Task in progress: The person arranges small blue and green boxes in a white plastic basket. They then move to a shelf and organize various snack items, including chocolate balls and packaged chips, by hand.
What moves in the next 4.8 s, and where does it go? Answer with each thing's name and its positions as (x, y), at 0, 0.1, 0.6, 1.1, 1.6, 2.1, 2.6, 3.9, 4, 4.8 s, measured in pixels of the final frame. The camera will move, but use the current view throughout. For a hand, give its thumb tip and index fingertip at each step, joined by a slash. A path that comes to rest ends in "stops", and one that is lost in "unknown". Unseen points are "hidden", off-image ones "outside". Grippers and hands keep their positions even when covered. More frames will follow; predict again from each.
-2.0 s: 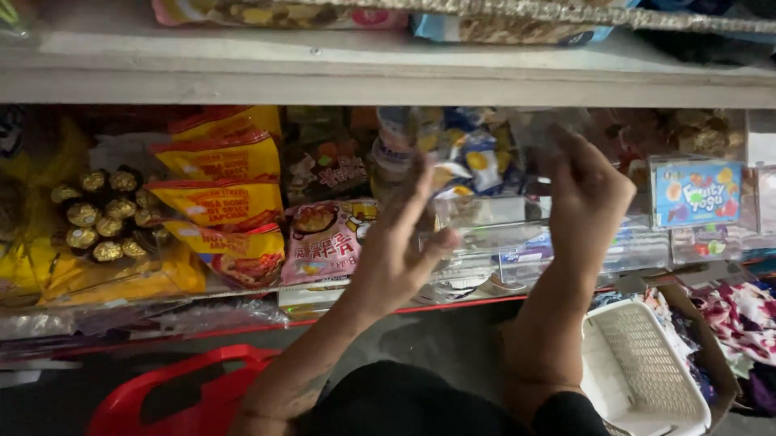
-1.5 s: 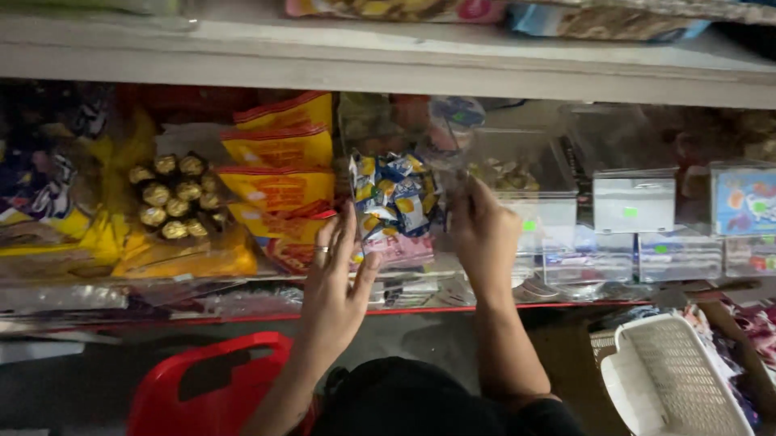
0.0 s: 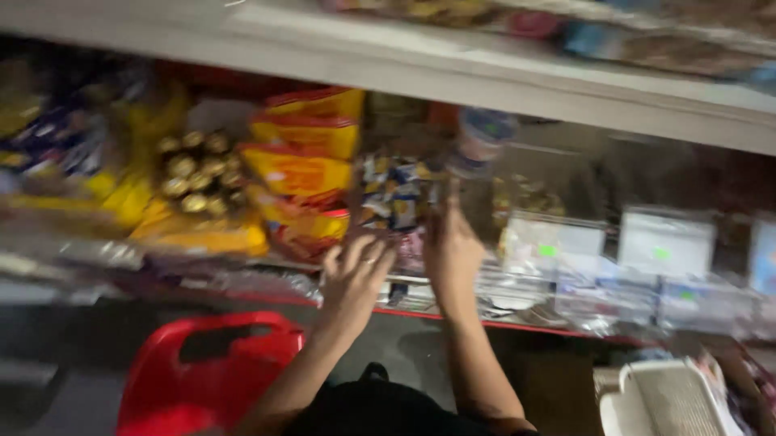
gold-wrapped chocolate ball: hidden hidden hidden (215, 176) (314, 204) (363, 211) (395, 152) (406, 166) (399, 163) hidden
left hand: (382, 270)/(389, 246) (377, 269)/(386, 244) (217, 183)/(203, 153) (230, 184)/(207, 154) (310, 208)/(321, 185) (348, 218)/(361, 196) (391, 155)/(389, 131) (434, 225)/(412, 179) (435, 222)/(404, 175) (411, 238)/(407, 218)
right hand: (434, 218)/(456, 179) (432, 218)/(450, 180) (237, 232)/(211, 207) (256, 233)/(232, 208) (318, 220)/(325, 189) (368, 224)/(378, 199) (394, 164)/(404, 140) (410, 173)/(408, 146) (400, 165)/(400, 144) (393, 184)/(389, 169)

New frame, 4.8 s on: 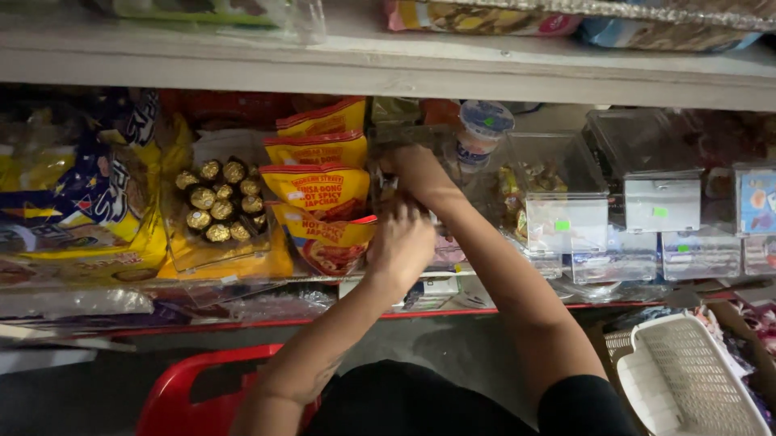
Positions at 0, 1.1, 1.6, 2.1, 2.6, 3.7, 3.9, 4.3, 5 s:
left hand: (422, 230)/(414, 212) (191, 238)/(188, 218) (360, 178)/(353, 174) (360, 176)/(355, 173) (404, 260)/(402, 239) (379, 257)/(393, 238) (377, 249)/(384, 239) (377, 244)/(380, 241) (399, 269)/(411, 251)
right hand: (392, 182)/(386, 168) (231, 248)/(215, 235) (382, 196)/(380, 192) (378, 161)/(379, 136) (390, 168)/(378, 150) (415, 177)/(397, 148) (440, 162)/(447, 132) (452, 167)/(454, 136) (387, 183)/(381, 161)

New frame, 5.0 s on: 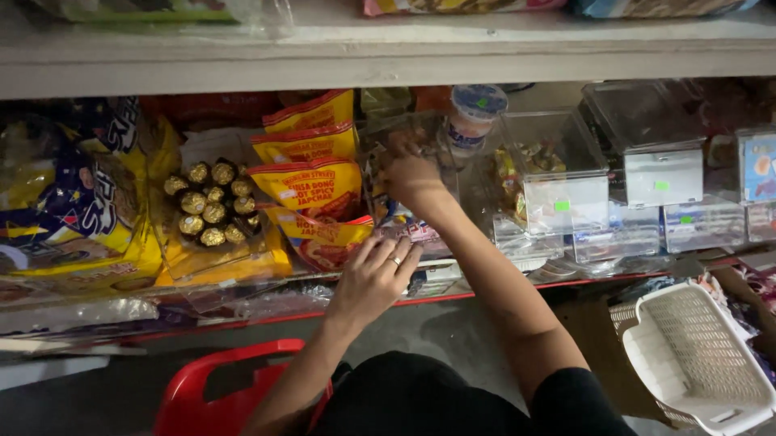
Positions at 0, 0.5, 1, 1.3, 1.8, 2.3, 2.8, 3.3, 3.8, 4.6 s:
gold-wrapped chocolate ball: hidden hidden hidden hidden hidden (357, 187) (394, 199) hidden hidden (379, 198)
left hand: (404, 265)/(415, 247) (377, 199)/(376, 182) (193, 198)/(181, 186) (189, 222)/(184, 193) (209, 215)/(187, 199) (352, 206)/(335, 173) (395, 214)/(388, 187) (377, 213)/(379, 212) (378, 220)/(381, 223) (422, 253)/(386, 246)
right hand: (387, 178)/(379, 156) (379, 193)/(378, 190) (314, 224)/(291, 205) (236, 266)/(211, 252) (247, 258)/(230, 248) (352, 200)/(351, 168) (397, 205)/(399, 184) (398, 208)/(399, 205) (401, 204)/(400, 201) (395, 214)/(396, 197)

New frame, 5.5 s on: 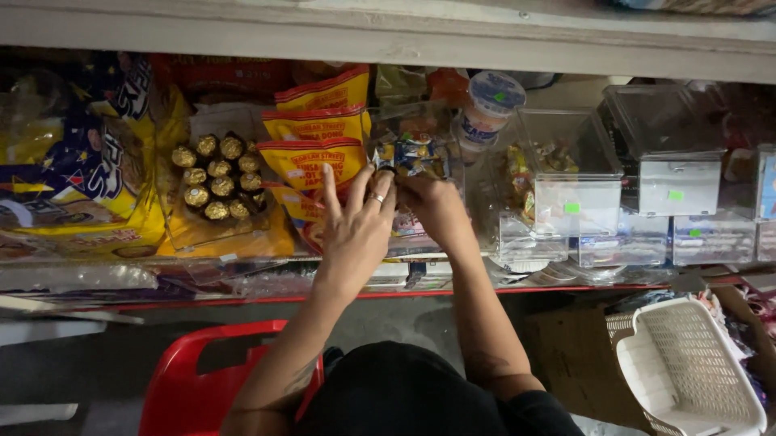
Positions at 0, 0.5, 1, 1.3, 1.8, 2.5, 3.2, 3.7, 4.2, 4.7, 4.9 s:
left hand: (381, 212)/(389, 188) (211, 175)/(210, 170) (189, 205)/(191, 197) (189, 204)/(185, 187) (174, 181)/(164, 170) (375, 147)/(377, 136) (367, 162)/(369, 161) (368, 163)/(368, 165) (376, 160)/(379, 145) (184, 199)/(188, 180) (195, 204)/(197, 191)
right hand: (400, 196)/(398, 181) (304, 236)/(279, 206) (222, 211)/(212, 196) (227, 220)/(223, 202) (209, 201)/(192, 173) (393, 149)/(397, 125) (388, 156)/(382, 144) (384, 155)/(381, 142) (392, 149)/(392, 144) (253, 215)/(239, 205) (232, 212)/(234, 214)

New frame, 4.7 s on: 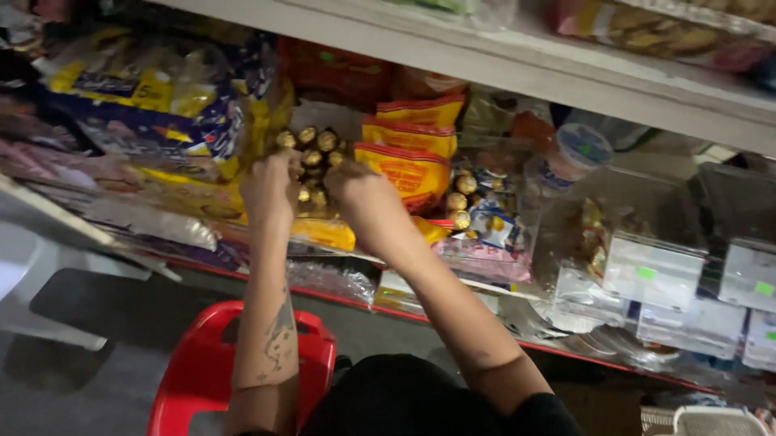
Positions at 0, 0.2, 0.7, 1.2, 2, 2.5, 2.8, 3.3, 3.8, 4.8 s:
gold-wrapped chocolate ball: hidden hidden hidden (306, 162) (435, 178) (507, 160) (490, 166) (479, 168) hidden hidden
left hand: (289, 174)/(296, 159) (292, 181)/(297, 170) (302, 174)/(299, 160) (297, 161)/(297, 149) (412, 177)/(424, 171) (490, 158)/(485, 147) (466, 170)/(471, 162) (453, 192)/(463, 190) (469, 197)/(461, 194) (365, 145)/(369, 145)
right hand: (348, 205)/(338, 192) (318, 196)/(318, 199) (319, 197)/(321, 194) (312, 210)/(319, 188) (432, 196)/(443, 168) (505, 171)/(520, 153) (489, 167)/(500, 155) (478, 162)/(489, 156) (471, 172)/(470, 160) (462, 173)/(463, 164)

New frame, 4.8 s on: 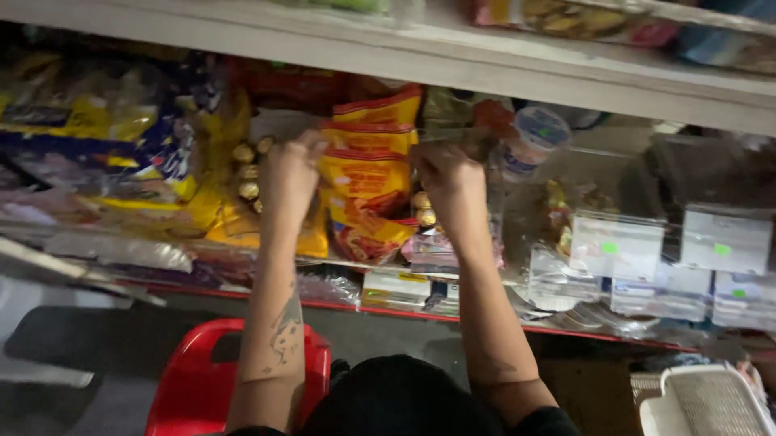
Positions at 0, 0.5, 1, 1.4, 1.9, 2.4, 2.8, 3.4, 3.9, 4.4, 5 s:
gold-wrapped chocolate ball: hidden hidden hidden (278, 149) (447, 134) (454, 148) (454, 150) (455, 156) stops
left hand: (320, 145)/(324, 144) (255, 176)/(258, 166) (252, 194)/(257, 194) (267, 180)/(269, 132) (423, 153)/(433, 118) (429, 162)/(427, 166) (419, 172)/(426, 175) (425, 170)/(434, 163) (341, 144)/(342, 128) (250, 152)/(232, 145) (278, 141)/(257, 109)
right hand: (418, 162)/(418, 153) (266, 207)/(264, 186) (284, 199)/(276, 163) (282, 168)/(300, 135) (440, 136)/(451, 119) (454, 142)/(461, 152) (453, 142)/(462, 147) (457, 150)/(456, 152) (384, 161)/(379, 158) (262, 205)/(272, 198) (284, 184)/(277, 154)

